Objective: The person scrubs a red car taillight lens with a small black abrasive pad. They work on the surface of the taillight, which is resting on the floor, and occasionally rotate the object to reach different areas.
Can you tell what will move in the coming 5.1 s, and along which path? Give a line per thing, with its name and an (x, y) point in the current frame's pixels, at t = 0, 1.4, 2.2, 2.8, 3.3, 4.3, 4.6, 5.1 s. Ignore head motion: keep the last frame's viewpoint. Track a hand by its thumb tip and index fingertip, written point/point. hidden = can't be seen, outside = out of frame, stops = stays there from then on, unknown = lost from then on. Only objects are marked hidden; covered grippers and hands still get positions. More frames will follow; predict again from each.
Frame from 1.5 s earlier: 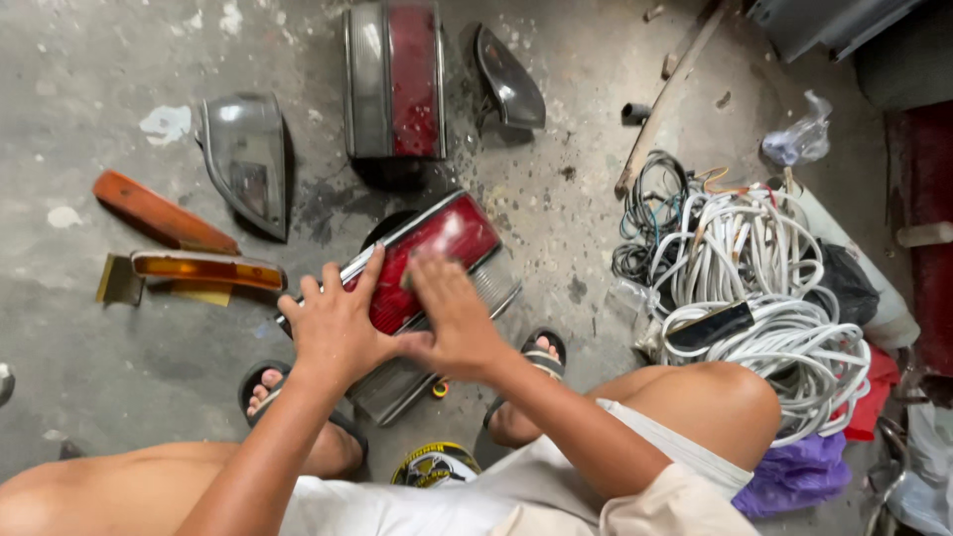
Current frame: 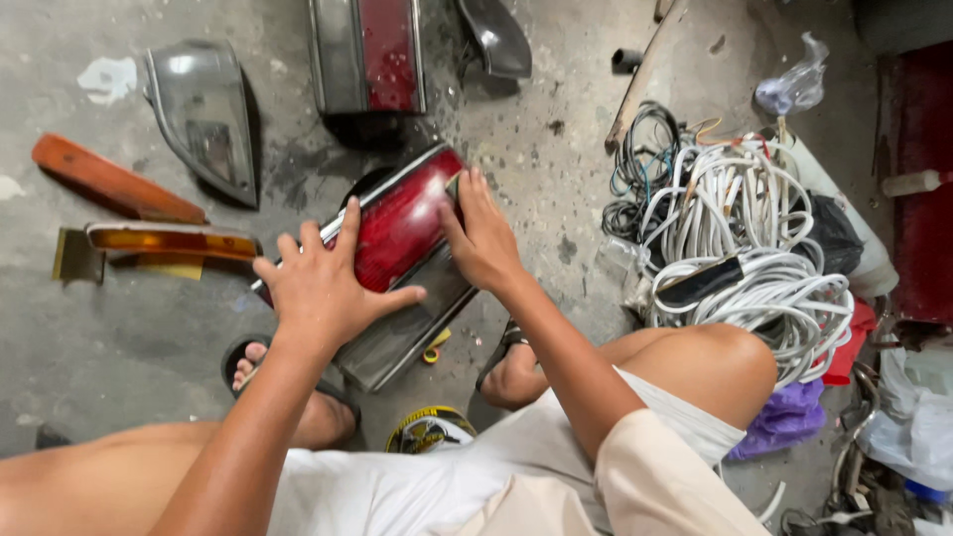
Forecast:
red and clear car taillight: (384, 265) (371, 268) (378, 268) (373, 270) (365, 278) (382, 275) (391, 272) (380, 272)
small black abrasive pad: (454, 191) (457, 186) (466, 179) (441, 185) (420, 190) (403, 218) (402, 223) (401, 236)
left hand: (423, 294)/(350, 202) (423, 294)/(347, 198) (423, 291)/(347, 197) (394, 284)/(346, 196) (416, 290)/(344, 203) (375, 292)/(340, 237) (382, 260)/(353, 217) (388, 247)/(377, 195)
right hand: (418, 236)/(447, 184) (419, 235)/(454, 179) (438, 211)/(464, 169) (377, 253)/(387, 197) (414, 215)/(429, 167) (421, 247)/(430, 204) (409, 249)/(421, 211) (423, 242)/(416, 222)

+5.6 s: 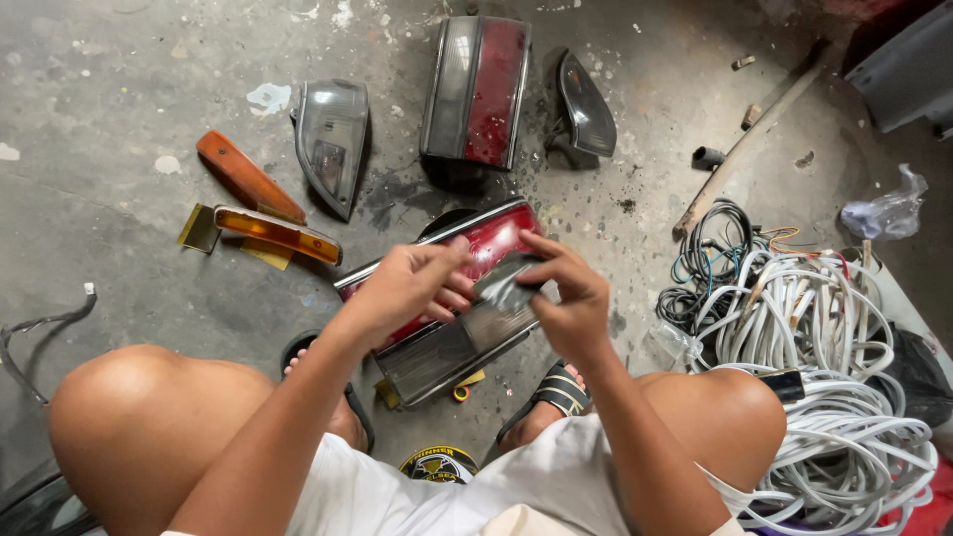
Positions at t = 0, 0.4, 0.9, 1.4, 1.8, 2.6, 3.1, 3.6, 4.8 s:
small black abrasive pad: (508, 283) (502, 294) (505, 277) (501, 281) (507, 286) (475, 346) (495, 297) (512, 256) (486, 258)
left hand: (468, 248)/(475, 259) (479, 301)/(484, 270) (480, 282)/(483, 266) (480, 273)/(484, 282) (491, 269)/(493, 264) (499, 307)/(500, 305) (476, 273)/(481, 278) (374, 262)/(347, 240) (339, 272)/(355, 266)
right hand: (523, 286)/(520, 276) (520, 304)/(514, 298) (517, 285)/(508, 280) (504, 294)/(498, 288) (486, 312)/(490, 304) (493, 333)/(484, 345) (506, 282)/(505, 272) (509, 267)/(504, 249) (470, 298)/(454, 275)

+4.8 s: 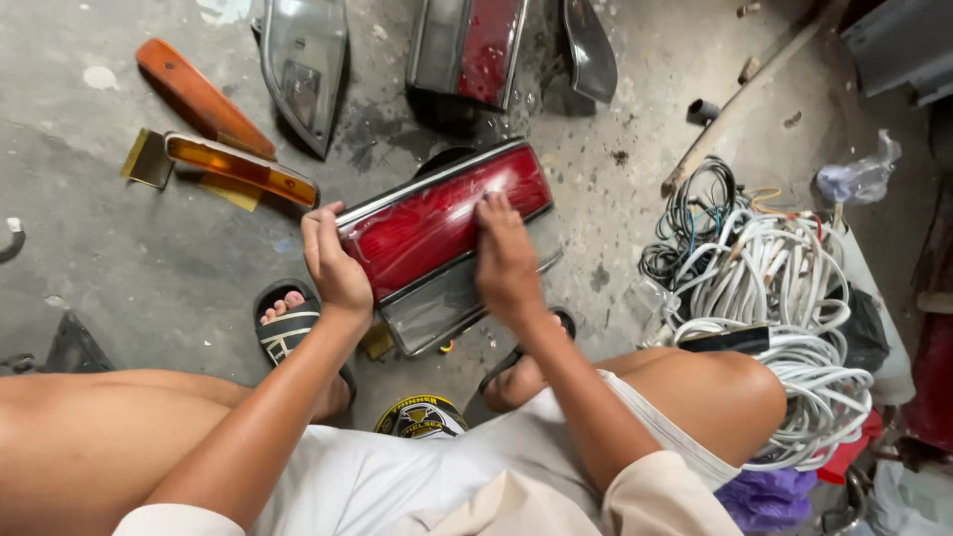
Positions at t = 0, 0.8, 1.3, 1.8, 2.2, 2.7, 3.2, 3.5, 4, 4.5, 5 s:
left hand: (323, 214)/(340, 208) (294, 215)/(343, 212) (292, 217)/(343, 214) (294, 213)/(344, 216) (296, 213)/(344, 214) (301, 211)/(347, 212) (302, 211)/(349, 212) (303, 214)/(351, 213) (310, 216)/(350, 216) (306, 212)/(351, 215) (303, 212)/(347, 219)
right hand: (469, 249)/(452, 224) (419, 297)/(389, 276) (471, 262)/(449, 239) (414, 299)/(392, 276) (407, 295)/(371, 278) (484, 234)/(468, 213) (379, 278)/(357, 259) (379, 262)/(353, 251) (346, 267)/(322, 244) (391, 240)/(368, 223) (405, 237)/(383, 215)

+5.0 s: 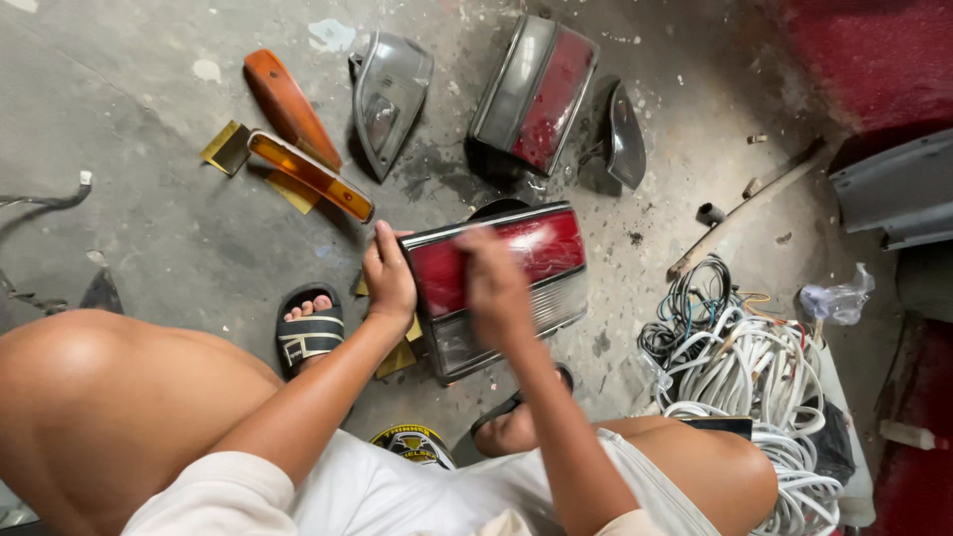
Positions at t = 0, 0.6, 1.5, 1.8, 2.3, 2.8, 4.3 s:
right hand: (470, 262)/(457, 240) (445, 268)/(428, 248) (448, 297)/(432, 270) (450, 306)/(440, 277) (512, 297)/(497, 272) (446, 312)/(426, 294) (437, 275)/(424, 260)

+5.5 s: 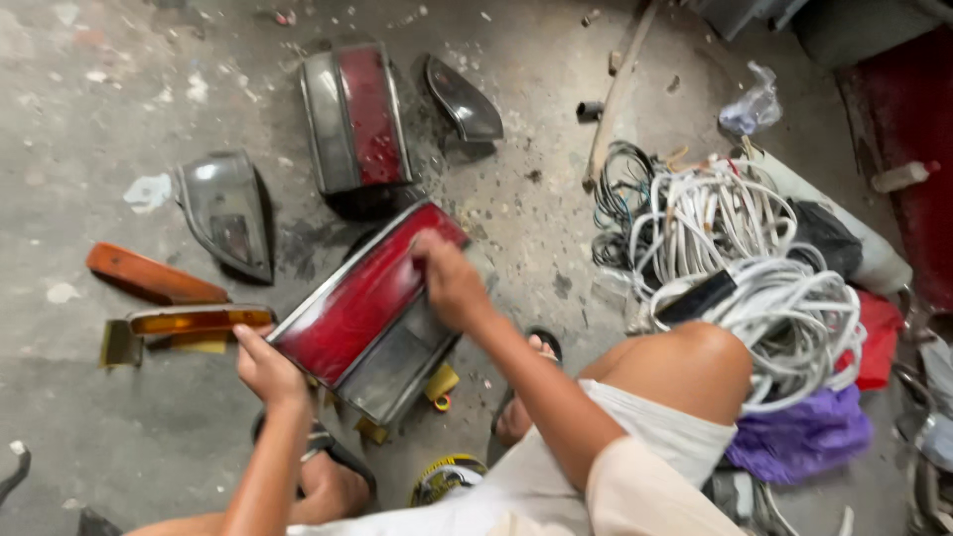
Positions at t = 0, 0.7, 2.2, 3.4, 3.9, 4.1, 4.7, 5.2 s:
small black abrasive pad: hidden hidden hidden (437, 209) (425, 218) (424, 226) (424, 250) (422, 258)
left hand: (234, 315)/(273, 319) (407, 314)/(346, 254) (410, 310)/(346, 253) (412, 304)/(348, 252) (411, 303)/(347, 252) (411, 306)/(348, 251) (423, 320)/(347, 251) (417, 325)/(345, 255)
right hand: (420, 265)/(404, 254) (426, 223)/(408, 214) (427, 215)/(415, 213) (425, 206)/(420, 199) (434, 218)/(421, 204) (409, 254)/(386, 234) (432, 265)/(420, 235) (405, 286)/(418, 239)

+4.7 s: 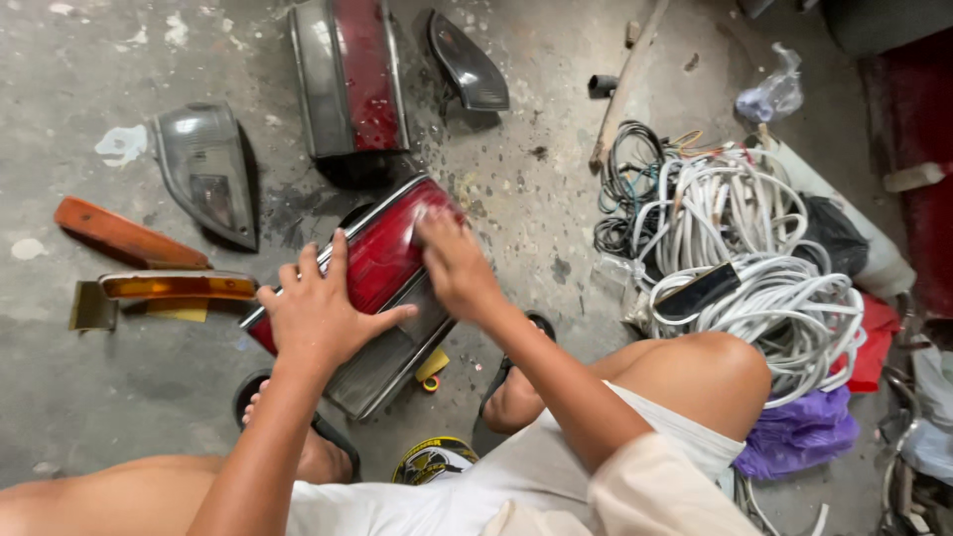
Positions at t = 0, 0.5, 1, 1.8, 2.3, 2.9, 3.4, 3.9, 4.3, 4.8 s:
red and clear car taillight: (366, 295) (367, 290) (365, 288) (360, 294) (347, 303) (349, 296) (348, 298) (347, 299) (347, 299) (349, 290)
small black abrasive pad: (421, 231) (419, 240) hidden hidden (399, 248) (388, 249) (379, 249) hidden hidden hidden
left hand: (417, 308)/(338, 229) (411, 312)/(337, 233) (465, 288)/(437, 233) (482, 253)/(463, 208) (427, 316)/(417, 244) (481, 225)/(451, 203) (413, 305)/(393, 239) (479, 233)/(448, 203) (430, 313)/(416, 247) (443, 284)/(426, 225)
right hand: (430, 248)/(418, 214) (400, 269)/(416, 219) (479, 209)/(468, 214) (465, 207)/(460, 230) (458, 222)/(458, 246) (455, 215)/(450, 244) (450, 213)/(447, 240) stops

